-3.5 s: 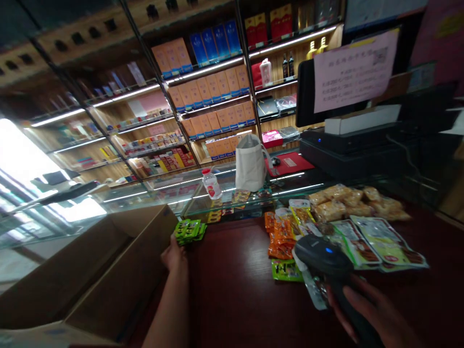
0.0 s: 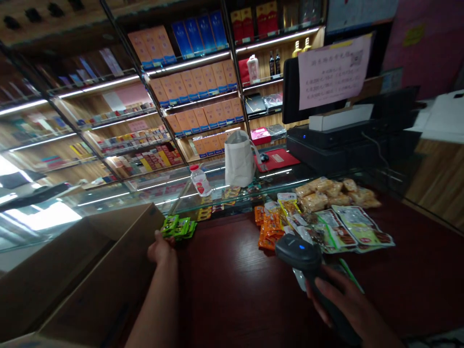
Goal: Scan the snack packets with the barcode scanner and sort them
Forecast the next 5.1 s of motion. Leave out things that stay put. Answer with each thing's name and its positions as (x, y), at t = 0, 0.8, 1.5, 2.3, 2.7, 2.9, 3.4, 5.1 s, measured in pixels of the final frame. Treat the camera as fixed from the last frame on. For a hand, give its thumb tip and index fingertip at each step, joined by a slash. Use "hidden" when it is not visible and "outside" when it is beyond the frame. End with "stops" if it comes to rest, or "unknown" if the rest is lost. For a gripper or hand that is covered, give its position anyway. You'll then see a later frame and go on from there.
black barcode scanner: (307, 265) (347, 251) (340, 251) (302, 246) (297, 246) (295, 247) (303, 249) (341, 242)
orange snack packet: hidden (266, 221) (267, 217) (257, 219) (253, 223) (251, 224) (207, 231) (201, 228)
left hand: (160, 228)/(166, 236) (272, 223)/(264, 226) (275, 224)/(268, 224) (257, 233)/(254, 232) (251, 235)/(250, 234) (250, 236)/(249, 235) (203, 231)/(204, 231) unknown
right hand: (313, 278)/(308, 288) (355, 263)/(344, 274) (348, 262)/(339, 278) (310, 256)/(301, 269) (303, 257)/(295, 268) (300, 258)/(293, 270) (308, 260)/(300, 267) (347, 249)/(332, 256)

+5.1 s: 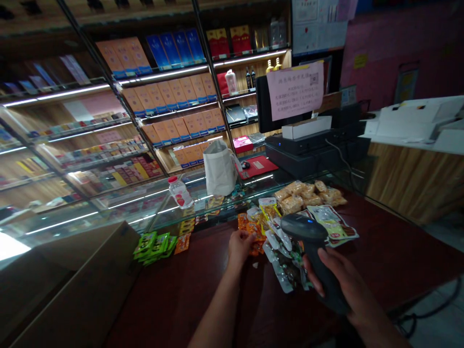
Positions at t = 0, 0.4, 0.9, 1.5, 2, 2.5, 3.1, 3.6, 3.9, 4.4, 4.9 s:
black barcode scanner: (310, 242) (289, 242) (243, 236) (247, 238) (248, 237) (248, 236) (252, 234) (269, 214) (261, 198) (250, 193) (240, 204)
orange snack packet: hidden (234, 234) (215, 234) (219, 233) (201, 238) (184, 234) stops
orange snack packet: hidden hidden hidden hidden hidden hidden hidden hidden (248, 240) (244, 233) (202, 205)
right hand: (315, 248)/(305, 256) (292, 248)/(289, 263) (245, 241)/(245, 257) (247, 245)/(246, 256) (249, 243)/(248, 256) (249, 242)/(249, 255) (253, 237)/(252, 248) (271, 216)/(266, 229) (265, 200)/(260, 209) (253, 199)/(252, 209) (241, 209)/(244, 222)

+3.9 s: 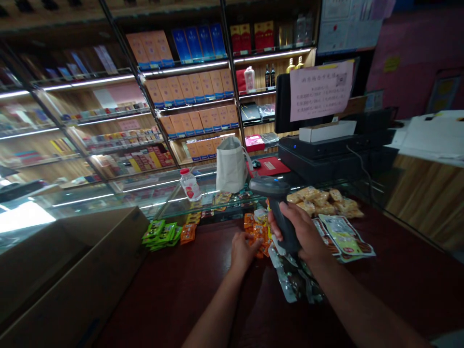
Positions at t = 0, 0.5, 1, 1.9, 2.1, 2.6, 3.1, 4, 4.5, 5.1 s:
black barcode scanner: (275, 200) (264, 193) (251, 203) (252, 205) (251, 204) (244, 213) (245, 212) (290, 225) (316, 253) (355, 303)
orange snack packet: (254, 241) (254, 237) (224, 208) (220, 206) (220, 208) (189, 236) (185, 233) (191, 233) stops
left hand: (259, 240)/(252, 240) (255, 237)/(251, 240) (221, 212)/(217, 218) (219, 213)/(213, 218) (220, 213)/(214, 217) (189, 242)/(185, 244) (180, 237)/(178, 237) (253, 247)/(245, 244) (266, 250)/(255, 245) (249, 256)/(245, 250)
right hand: (279, 203)/(272, 212) (268, 200)/(264, 210) (253, 209)/(254, 222) (255, 209)/(256, 226) (255, 209)/(257, 226) (246, 215)/(252, 230) (248, 216)/(253, 229) (298, 235)/(298, 250) (324, 265)/(324, 282) (365, 322)/(363, 337)

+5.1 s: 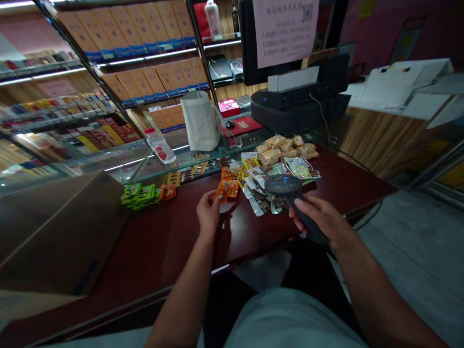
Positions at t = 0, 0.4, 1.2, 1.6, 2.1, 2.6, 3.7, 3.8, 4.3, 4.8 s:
black barcode scanner: (289, 193) (293, 205) (237, 206) (236, 206) (239, 211) (239, 210) (242, 212) (241, 212) (242, 212) (232, 205)
orange snack packet: (223, 190) (208, 204) (213, 201) (215, 200) (192, 192) (181, 187) (178, 190) stops
orange snack packet: hidden (231, 189) (231, 189) (231, 189) (231, 189) (231, 189) (226, 191) (226, 192) (216, 192) (205, 195)
left hand: (222, 196)/(218, 193) (208, 210)/(202, 211) (215, 207)/(208, 212) (216, 209)/(211, 212) (193, 199)/(189, 201) (181, 189)/(178, 186) (224, 196)/(221, 194) (225, 195)/(221, 191) (215, 194)/(213, 198) (209, 202)/(204, 206)
right hand: (292, 200)/(293, 212) (296, 214)/(296, 224) (240, 211)/(240, 223) (239, 213)/(239, 224) (242, 216)/(240, 224) (242, 215)/(241, 228) (245, 217)/(239, 222) (244, 217)/(238, 221) (245, 217)/(241, 226) (231, 212)/(232, 219)

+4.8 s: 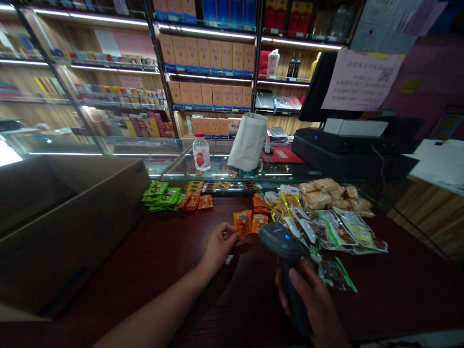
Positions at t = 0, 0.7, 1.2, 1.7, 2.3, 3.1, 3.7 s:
black barcode scanner: (285, 253) (280, 254) (291, 261) (311, 264) (324, 260) (272, 223) (279, 222)
orange snack packet: (242, 221) (244, 224) (216, 198) stops
orange snack packet: (260, 223) (260, 223) (260, 223) (260, 223) (262, 222) (238, 213) (238, 213)
left hand: (245, 233)/(235, 234) (242, 234)/(236, 236) (219, 199)/(215, 201) (215, 194)/(210, 192) (260, 230)/(254, 227) (238, 219)/(229, 223) (240, 220)/(230, 224)
right hand: (287, 268)/(279, 274) (283, 270)/(275, 285) (300, 277)/(288, 297) (322, 282)/(305, 301) (336, 272)/(315, 281) (278, 228)/(272, 242) (286, 228)/(279, 240)

